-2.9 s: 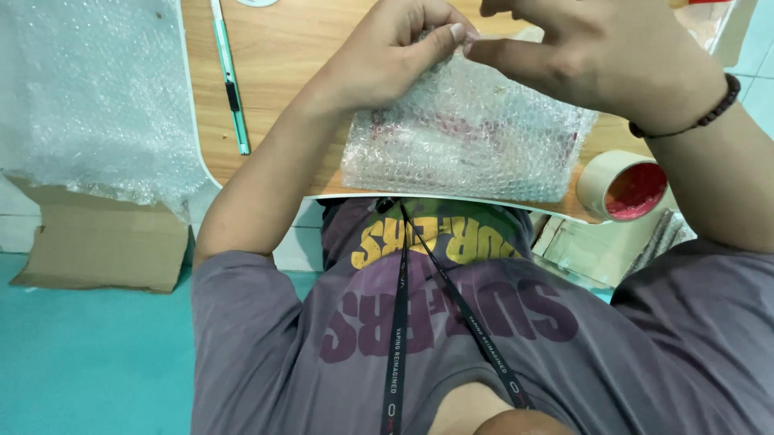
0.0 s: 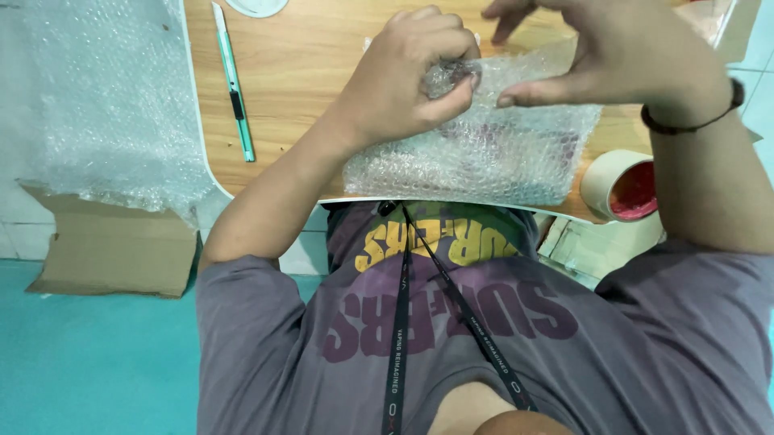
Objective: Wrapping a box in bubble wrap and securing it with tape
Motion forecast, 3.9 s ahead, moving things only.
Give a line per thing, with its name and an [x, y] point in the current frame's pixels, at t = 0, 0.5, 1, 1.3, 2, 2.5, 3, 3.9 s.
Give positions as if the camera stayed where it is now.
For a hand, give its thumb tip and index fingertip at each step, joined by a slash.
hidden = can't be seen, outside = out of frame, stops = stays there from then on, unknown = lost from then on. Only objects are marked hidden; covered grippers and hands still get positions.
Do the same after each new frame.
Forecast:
bubble wrap sheet: [478, 139] [476, 143] [469, 149] [470, 150] [467, 138] [496, 132] [536, 104] [536, 104]
left hand: [474, 78]/[458, 78] [500, 62]/[489, 66] [499, 87]/[483, 96] [507, 94]/[499, 103] [517, 67]/[510, 82] [579, 10]/[514, 27] [665, 269]/[627, 199] [565, 181]/[558, 155]
right hand: [506, 105]/[502, 23] [493, 86]/[514, 76] [502, 106]/[508, 114] [509, 112]/[513, 121] [530, 122]/[528, 129] [574, 81]/[627, 63] [611, 182]/[573, 238] [698, 118]/[712, 142]

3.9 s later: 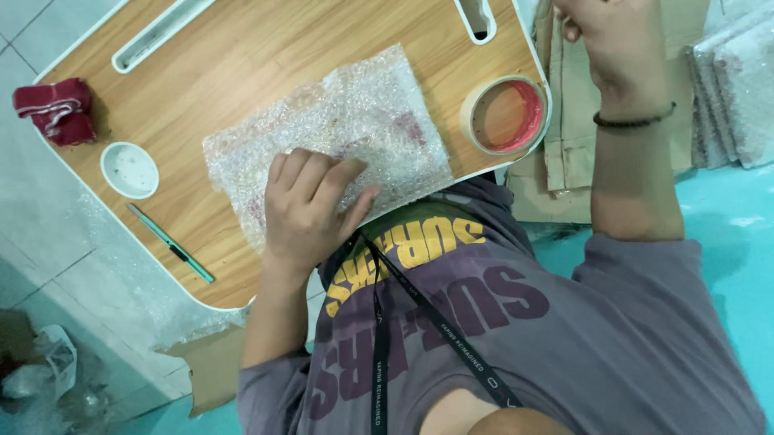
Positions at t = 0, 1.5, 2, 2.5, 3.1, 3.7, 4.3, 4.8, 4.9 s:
bubble wrap sheet: [333, 133] [333, 133] [325, 166] [330, 181] [330, 182] [325, 185] [319, 188] [307, 193] [307, 193]
left hand: [380, 182]/[357, 167] [348, 180]/[335, 171] [274, 130]/[247, 123] [297, 124]/[286, 131] [288, 138]/[280, 138] [288, 138]/[302, 144] [273, 140]/[295, 146] [276, 130]/[299, 142] [278, 129]/[302, 143]

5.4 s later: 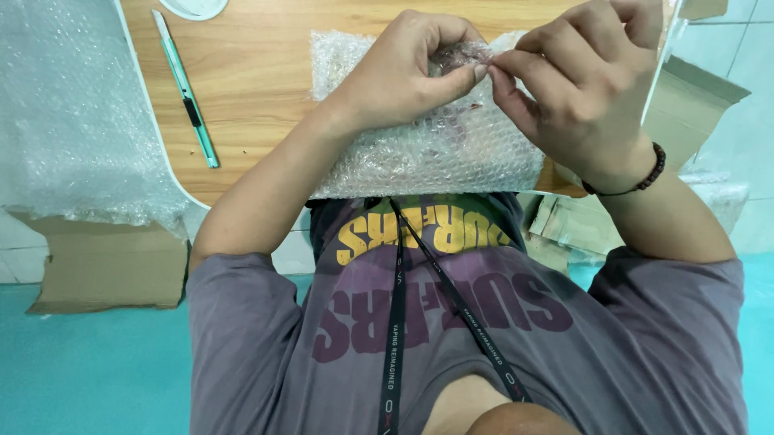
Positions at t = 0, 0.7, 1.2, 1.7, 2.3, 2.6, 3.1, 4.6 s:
bubble wrap sheet: [445, 130] [464, 133] [457, 138] [454, 133] [451, 133] [447, 135] [454, 137] [495, 139]
left hand: [486, 65]/[477, 78] [468, 92]/[469, 82] [485, 100]/[460, 92] [491, 83]/[470, 85] [492, 52]/[480, 61] [479, 54]/[468, 62] [493, 68]/[486, 71] [526, 61]/[522, 70]
right hand: [485, 49]/[509, 58] [509, 38]/[519, 37] [500, 55]/[504, 42] [512, 89]/[506, 22] [489, 71]/[507, 72] [482, 80]/[511, 89] [489, 93]/[512, 80] [540, 103]/[543, 109]

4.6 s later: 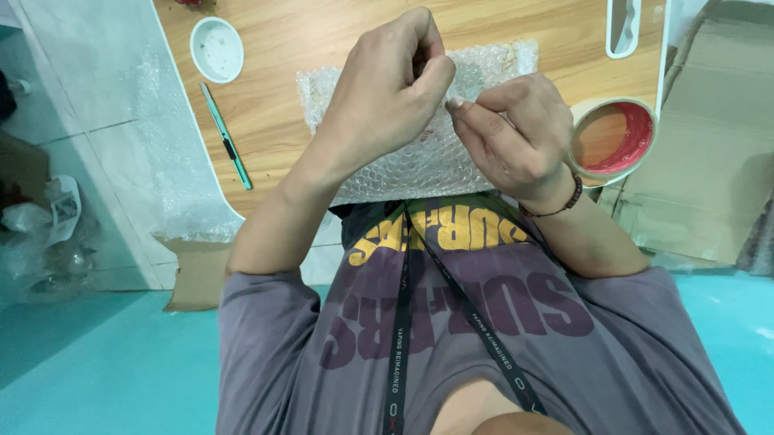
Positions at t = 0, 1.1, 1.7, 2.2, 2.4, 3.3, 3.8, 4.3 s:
left hand: [435, 65]/[431, 74] [412, 48]/[449, 72] [458, 92]/[466, 91] [470, 91]/[467, 83] [473, 84]/[462, 82] [421, 94]/[432, 83] [430, 88]/[441, 70] [406, 59]/[451, 34]
right hand: [457, 100]/[462, 105] [458, 110]/[471, 127] [467, 107]/[482, 116] [467, 101]/[482, 111] [469, 101]/[482, 106] [467, 107]/[484, 112] [477, 102]/[511, 88] [479, 95]/[505, 86]

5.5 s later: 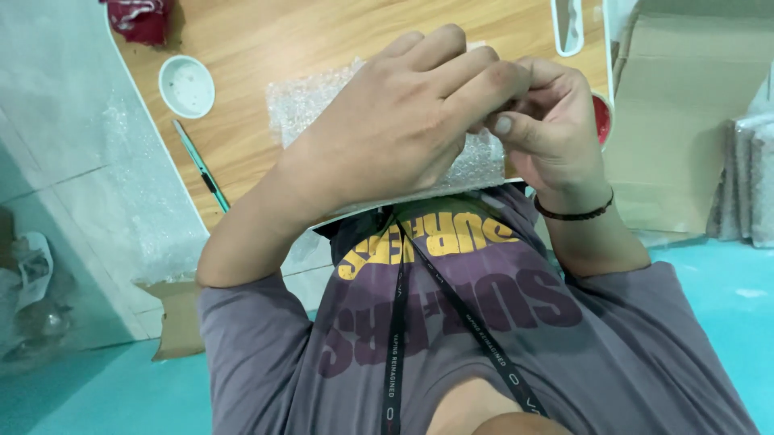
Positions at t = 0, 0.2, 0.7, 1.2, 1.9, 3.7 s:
bubble wrap sheet: [466, 160] [466, 160] [466, 160] [466, 160] [466, 160] [362, 131]
left hand: [474, 110]/[516, 86] [511, 106]/[540, 74] [595, 75]/[641, 42] [495, 101]/[535, 51] [395, 124]/[401, 96] [246, 117]/[259, 115]
right hand: [494, 127]/[491, 104] [525, 102]/[551, 92] [598, 78]/[595, 55] [648, 32]/[669, 36] [614, 31]/[643, 22] [474, 75]/[490, 68]

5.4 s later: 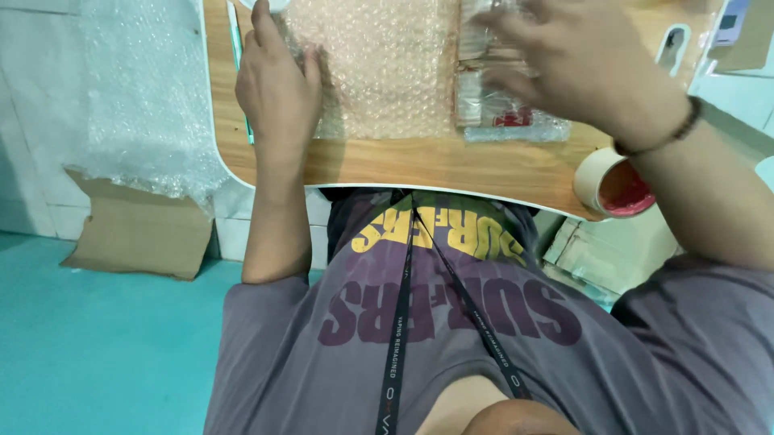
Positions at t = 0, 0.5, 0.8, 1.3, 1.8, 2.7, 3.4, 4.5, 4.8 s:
bubble wrap sheet: [399, 66] [386, 65] [383, 68] [358, 68] [475, 48] hidden [494, 55] [498, 61] [493, 62]
flat box with red print: [496, 79] [488, 84] [483, 87] [476, 92] [487, 62] hidden [529, 64] stops
tape roll with red core: [617, 184] [617, 184] [617, 184] [617, 184] hidden hidden [652, 179] [668, 172] [668, 172]
left hand: [310, 45]/[257, 1] [289, 32]/outside [304, 20]/[301, 11] outside [622, 33]/[623, 15] unknown

